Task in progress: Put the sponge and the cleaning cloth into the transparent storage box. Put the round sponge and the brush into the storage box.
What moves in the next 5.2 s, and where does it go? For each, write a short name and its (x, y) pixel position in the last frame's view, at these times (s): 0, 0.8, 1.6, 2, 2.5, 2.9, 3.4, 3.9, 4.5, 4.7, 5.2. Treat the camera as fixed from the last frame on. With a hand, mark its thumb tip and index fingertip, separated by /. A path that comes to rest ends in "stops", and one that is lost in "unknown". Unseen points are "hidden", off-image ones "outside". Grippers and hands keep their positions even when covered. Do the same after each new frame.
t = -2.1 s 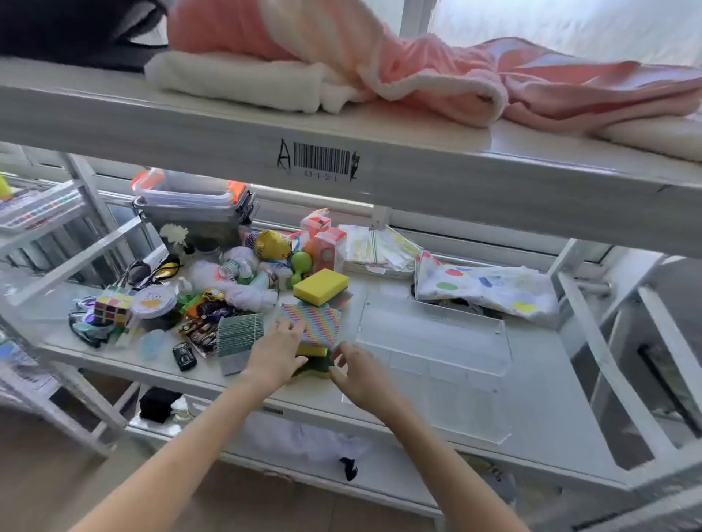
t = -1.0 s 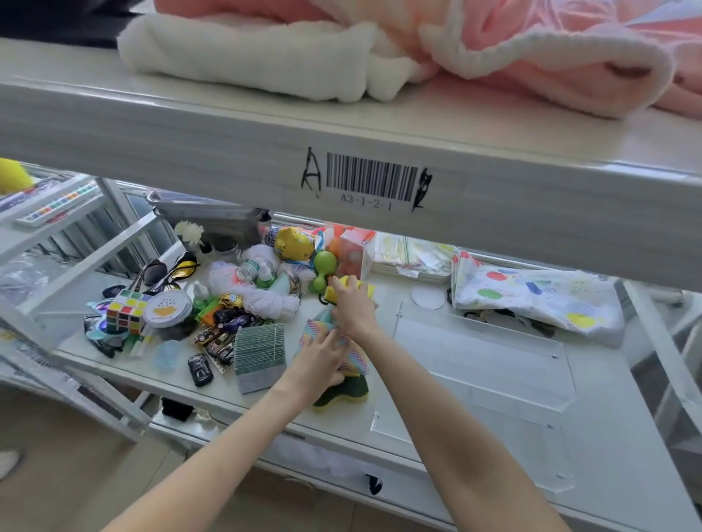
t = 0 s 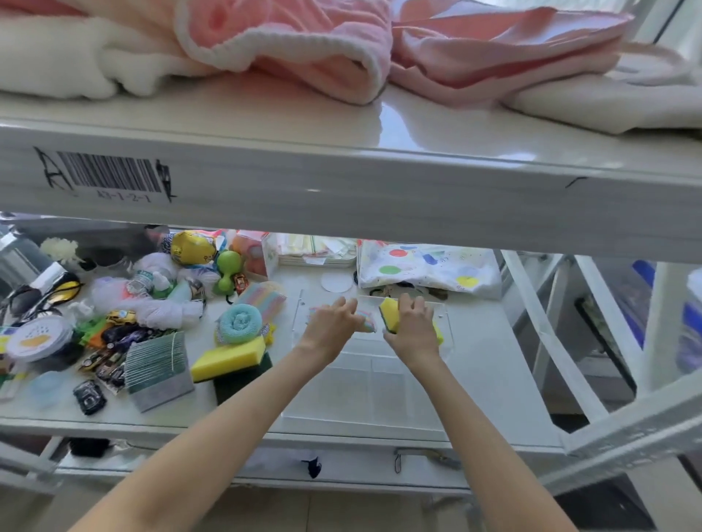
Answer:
rainbow striped cleaning cloth: (353, 321) (305, 316) stops
yellow rectangular sponge: (228, 360) (233, 353) (244, 318) (328, 302) (343, 317) (326, 314) stops
teal round sponge: (240, 322) (240, 322) (266, 276) (409, 295) (404, 385) (399, 391) stops
wavy green and yellow sponge: (241, 380) (241, 380) (241, 380) (241, 380) (241, 380) (241, 380) (249, 372) (307, 383) (297, 379) stops
rainbow striped cleaning cloth: (261, 299) (261, 299) (261, 299) (261, 299) (261, 299) (261, 299) (261, 299) (261, 299) (261, 299) (246, 302) (251, 305)
left hand: (337, 346)/(349, 334) (250, 373)/(244, 338) (233, 359)/(247, 325) (304, 332)/(333, 311) (346, 328)/(347, 315) (273, 362)/(266, 341) (247, 388)/(253, 343) (292, 386)/(306, 358) (293, 364)/(291, 352) (252, 326)/(242, 311) (262, 321)/(244, 294)
right hand: (383, 330)/(400, 307) (261, 311)/(267, 301) (262, 281)/(271, 262) (404, 301)/(419, 278) (404, 389)/(416, 363) (401, 364)/(405, 349) (347, 341)/(353, 331) (336, 332)/(341, 326) (306, 325)/(311, 318) (295, 317)/(300, 313) (281, 323)/(286, 316)

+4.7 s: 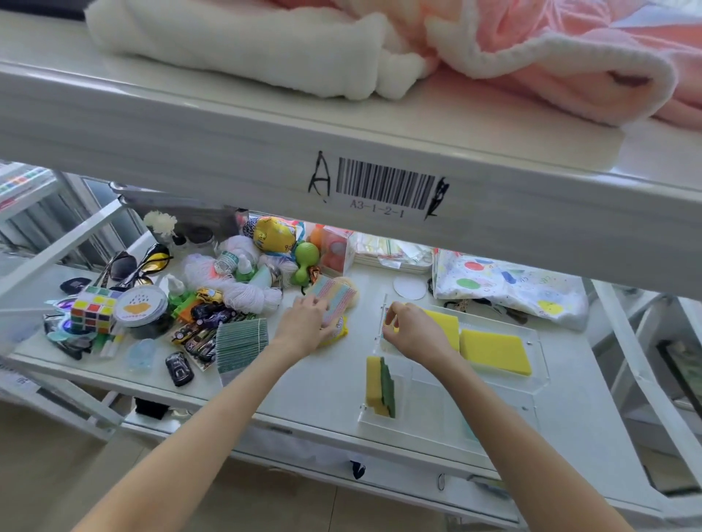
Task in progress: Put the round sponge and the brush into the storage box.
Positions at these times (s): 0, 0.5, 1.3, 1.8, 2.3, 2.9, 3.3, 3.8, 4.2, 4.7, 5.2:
rainbow striped cleaning cloth: (331, 298) (330, 301) (460, 335) (497, 331) (499, 337) stops
round silver and yellow scrubber: (336, 330) (336, 330) (336, 330) (336, 330) (336, 323) (329, 328) (328, 346) (324, 352) (368, 334) (467, 403) (462, 407)
beige round sponge: (349, 290) (349, 290) (349, 290) (349, 290) (349, 290) (339, 290) (333, 294) (326, 299) (425, 324) (547, 407) (518, 428)
left hand: (336, 324)/(326, 307) (342, 319)/(325, 288) (446, 371)/(451, 336) (481, 353)/(493, 344) (333, 341)/(322, 301) (330, 353)/(327, 299) (330, 373)/(326, 322) (322, 379)/(322, 325) (367, 369)/(361, 297) (456, 440)/(466, 368) (438, 432)/(462, 372)
right hand: (387, 323)/(389, 319) (372, 327)/(374, 320) (490, 333)/(491, 321) (518, 348)/(521, 337) (436, 314)/(436, 308) (350, 296)/(352, 286) (340, 304)/(333, 286) (320, 319)/(329, 283) (415, 344)/(418, 303) (540, 433)/(540, 386) (516, 451)/(510, 416)

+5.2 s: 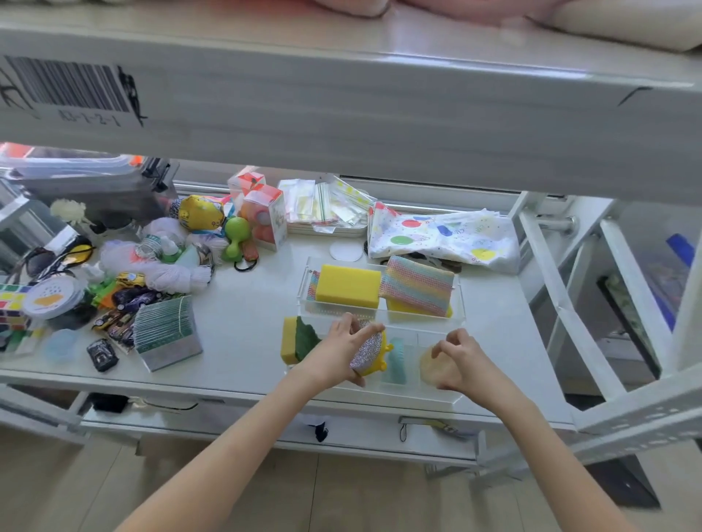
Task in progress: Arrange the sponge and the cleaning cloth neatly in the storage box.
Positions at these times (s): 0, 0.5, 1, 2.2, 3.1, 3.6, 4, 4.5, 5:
yellow rectangular sponge: (349, 285) (349, 285) (349, 285) (349, 285) (349, 285) (349, 285) (357, 288) (354, 287) (378, 271)
wavy green and yellow sponge: (298, 340) (298, 340) (298, 340) (298, 340) (303, 351) (325, 341) (328, 347) stops
rainbow striped cleaning cloth: (418, 285) (418, 285) (418, 285) (418, 285) (418, 285) (418, 285) (410, 281) (416, 280) (443, 264)
left hand: (362, 381)/(382, 322) (393, 375)/(383, 327) (372, 367)/(364, 322) (372, 367)/(368, 339) (342, 352)/(339, 314) (350, 346)/(342, 322) (353, 293)/(355, 271) (340, 301)/(352, 271) (369, 292)/(370, 249)
right hand: (435, 389)/(432, 358) (433, 372)/(434, 351) (375, 380)/(380, 343) (367, 343)/(368, 330) (364, 351)/(367, 334) (375, 338)/(376, 324) (410, 304)/(414, 270) (426, 308)/(419, 269) (450, 292)/(447, 251)

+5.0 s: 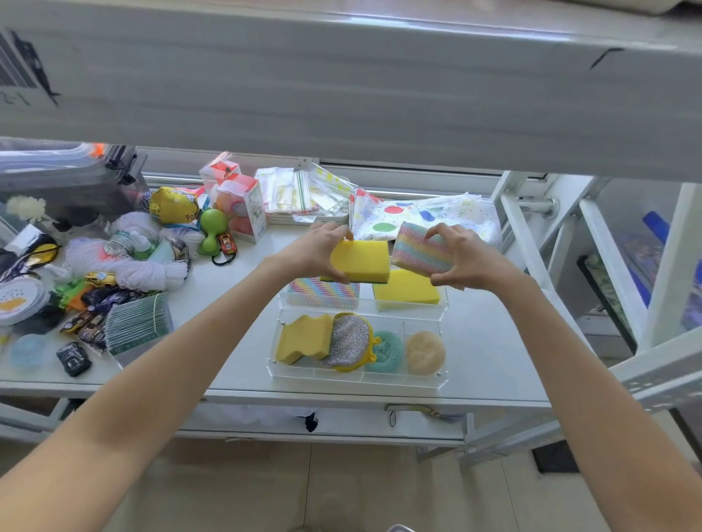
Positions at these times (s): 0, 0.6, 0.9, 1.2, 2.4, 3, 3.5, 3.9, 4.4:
yellow rectangular sponge: (359, 260) (414, 277) (414, 282) (406, 281) (406, 281) (406, 281) (399, 279) (392, 277) (390, 277)
rainbow striped cleaning cloth: (423, 250) (448, 246) (431, 247) (382, 243) (295, 278) (311, 277) stops
left hand: (350, 281)/(350, 237) (406, 297)/(394, 259) (409, 298)/(403, 257) (371, 294)/(361, 257) (306, 288)/(314, 270) (348, 278)/(346, 265) (376, 279)/(368, 257) (375, 278)/(364, 263) (361, 262)/(361, 255)
right hand: (431, 278)/(428, 236) (449, 273)/(445, 231) (433, 273)/(428, 232) (389, 271)/(381, 230) (343, 280)/(326, 271) (415, 269)/(419, 252) (413, 278)/(410, 259) (410, 276)/(410, 260) (402, 275)/(403, 269)

